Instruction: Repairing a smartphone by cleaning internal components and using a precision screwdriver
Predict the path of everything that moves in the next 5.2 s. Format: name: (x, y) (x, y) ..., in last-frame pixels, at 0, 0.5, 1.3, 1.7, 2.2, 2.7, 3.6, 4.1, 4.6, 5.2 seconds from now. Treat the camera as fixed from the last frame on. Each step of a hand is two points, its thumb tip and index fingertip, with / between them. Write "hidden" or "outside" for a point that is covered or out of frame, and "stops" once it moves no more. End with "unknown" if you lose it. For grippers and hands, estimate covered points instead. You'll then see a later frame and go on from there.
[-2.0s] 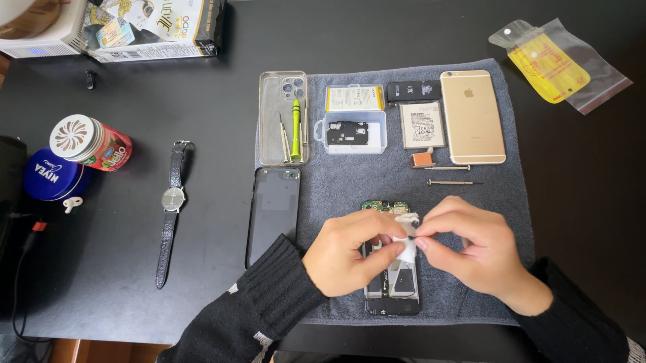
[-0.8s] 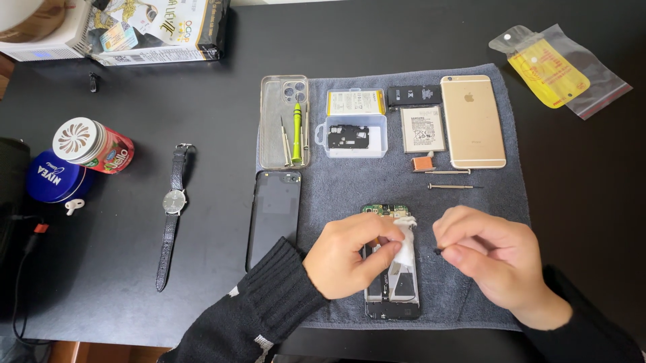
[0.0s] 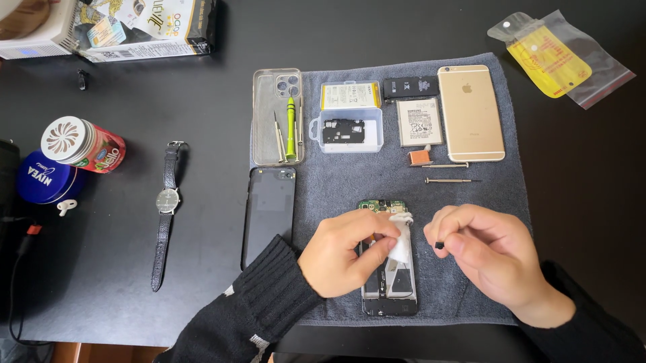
white cleaning wipe: (401, 241) (398, 237) (388, 220) (333, 177) (307, 173) stops
tiny black phone component: (439, 245) (402, 229) (410, 233) (400, 216) (398, 213) (389, 219) (386, 220) (388, 221) hidden hidden
opened smartphone with exposed internals: (389, 259) (389, 259) (389, 259) (389, 259) (389, 259) (393, 273) stops
left hand: (390, 238)/(394, 240) (390, 234)/(392, 237) (377, 222)/(383, 223) (332, 189)/(333, 171) (372, 235)/(377, 194) (378, 244)/(379, 211) (377, 242)/(376, 215) (379, 244)/(379, 221) stops
right hand: (451, 242)/(440, 246) (408, 231)/(411, 234) (417, 230)/(416, 240) (412, 214)/(404, 220) (407, 212)/(402, 214) (398, 217)/(396, 223) (395, 218)/(392, 229) (403, 219)/(396, 228) (402, 224)/(395, 233) (404, 223)/(398, 233)

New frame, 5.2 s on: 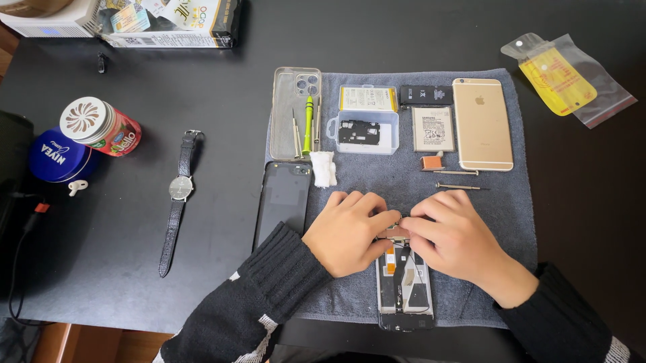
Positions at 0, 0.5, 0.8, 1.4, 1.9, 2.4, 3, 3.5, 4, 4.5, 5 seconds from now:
opened smartphone with exposed internals: (404, 270) (404, 271) (404, 270) (404, 271) (405, 272) (404, 272) (403, 271) (397, 256) stops
left hand: (388, 243)/(394, 221) (388, 243)/(390, 227) (388, 242)/(386, 222) (386, 245)/(384, 218) (372, 230)/(381, 218) (384, 243)/(383, 220) (382, 245)/(382, 218) (373, 227)/(378, 203) (376, 226)/(371, 221) (377, 224)/(375, 210) (379, 226)/(381, 200)
right hand: (415, 223)/(408, 233) (413, 225)/(411, 235) (409, 227)/(410, 235) (406, 230)/(403, 226) (409, 231)/(401, 230) (413, 234)/(409, 219) (417, 241)/(408, 220) (419, 226)/(412, 206) (416, 225)/(412, 210) (419, 222)/(412, 205) (469, 195)/(465, 192)

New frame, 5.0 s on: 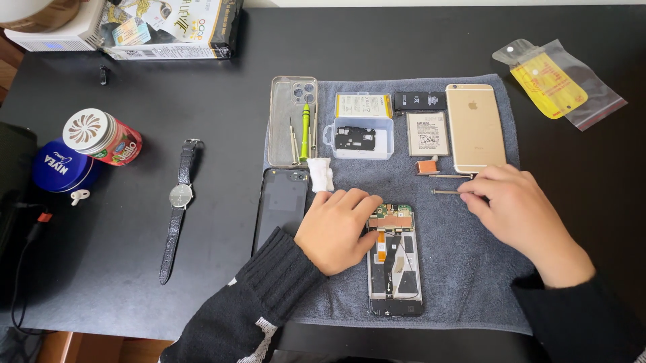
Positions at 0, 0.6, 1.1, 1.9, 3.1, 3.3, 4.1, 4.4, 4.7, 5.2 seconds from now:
silver precision screwdriver: (451, 192) (447, 208) (441, 206) (439, 207) (438, 208) (439, 208) (441, 205) (451, 197) (455, 199) (445, 195)
left hand: (376, 230)/(378, 205) (376, 236)/(380, 207) (376, 237)/(379, 207) (375, 236)/(380, 208) (376, 236)/(381, 208) (375, 236)/(380, 207) (376, 237)/(380, 206) (376, 235)/(379, 206) (377, 231)/(378, 207) (361, 204)/(363, 195)
right hand: (465, 198)/(461, 195) (434, 218)/(432, 212) (430, 213)/(426, 207) (428, 212)/(424, 205) (430, 213)/(424, 207) (430, 212)/(423, 206) (432, 210)/(427, 204) (444, 200)/(442, 200) stops

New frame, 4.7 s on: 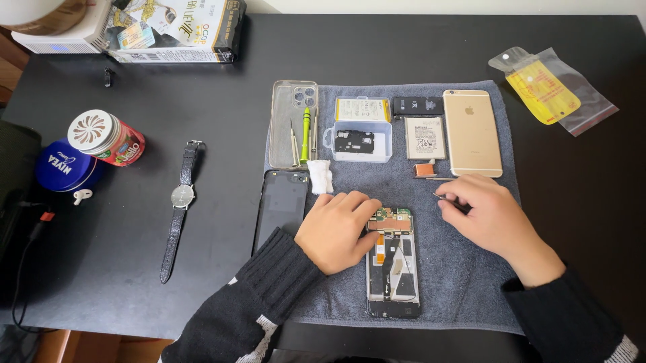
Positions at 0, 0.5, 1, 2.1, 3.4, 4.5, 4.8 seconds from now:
black motherboard cover plate: (354, 141) (354, 141) (359, 141) (367, 121) (389, 188) (398, 214) (388, 219)
left hand: (376, 232)/(376, 209) (360, 205)/(362, 196) (345, 145)/(347, 136) (353, 120)/(343, 130) (371, 188)/(363, 197) (383, 229)/(373, 214) (363, 225)/(357, 209)
right hand: (443, 203)/(440, 201) (443, 202)/(441, 203) (444, 205)/(439, 204) (442, 204)/(436, 201) (434, 208)/(429, 192) (411, 231)/(407, 208) (407, 235)/(398, 212)

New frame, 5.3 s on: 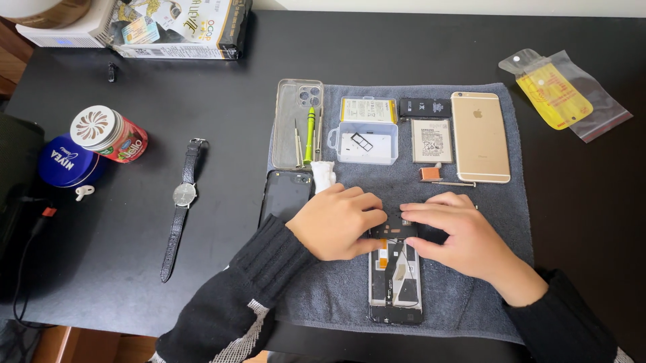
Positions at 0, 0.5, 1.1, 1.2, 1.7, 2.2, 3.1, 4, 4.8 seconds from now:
opened smartphone with exposed internals: (395, 265) (395, 265) (396, 266) (396, 266) (395, 268) (395, 266) (401, 257) (396, 259) (420, 227)
silver precision screwdriver: (450, 206) (450, 206) (450, 206) (450, 206) (450, 206) (450, 206) (447, 203) (416, 265) (431, 280)
black motherboard cover plate: (395, 224) (395, 225) (397, 224) (397, 225) (402, 225) (403, 225) (372, 221) (371, 229) (382, 237)
left hand: (380, 244)/(376, 224) (380, 239)/(377, 227) (386, 236)/(383, 229) (386, 237)/(383, 229) (386, 237)/(388, 227) (384, 227)/(382, 231) (378, 241)/(368, 204) (368, 243)/(376, 210) (373, 230)/(368, 215)
right hand: (414, 239)/(402, 219) (414, 241)/(407, 223) (414, 240)/(409, 223) (415, 240)/(410, 222) (443, 201)/(438, 192) (460, 193)/(458, 191) (458, 206)/(446, 209) (396, 291)/(435, 264) (427, 265)/(436, 281)

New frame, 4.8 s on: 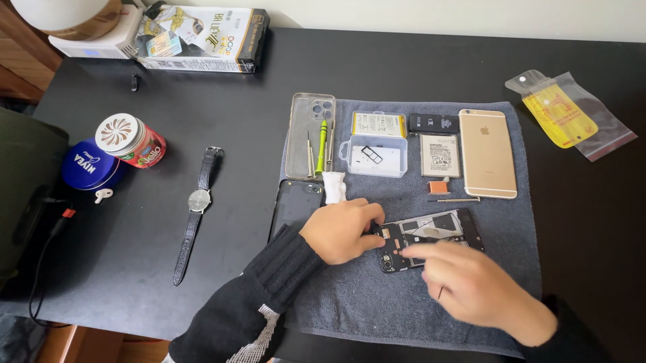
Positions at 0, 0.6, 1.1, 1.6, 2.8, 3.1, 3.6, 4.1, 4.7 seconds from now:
silver precision screwdriver: (440, 291) (432, 298) (442, 303) (471, 275) (486, 245) (481, 228) (484, 198) (415, 213) (424, 210)
left hand: (382, 241)/(377, 226) (380, 243)/(378, 227) (382, 245)/(378, 227) (353, 171)/(341, 176) (359, 151)/(358, 149) (380, 173)/(368, 175) (354, 210)/(359, 206) (375, 218)/(385, 213) (386, 227)/(398, 219)
right hand: (435, 277)/(444, 293) (439, 288)/(447, 297) (426, 283)/(446, 303) (452, 262)/(440, 251) (467, 241)/(463, 211) (476, 231)/(470, 229) (486, 205)/(474, 192) (419, 207)/(416, 203) (415, 208)/(428, 187)

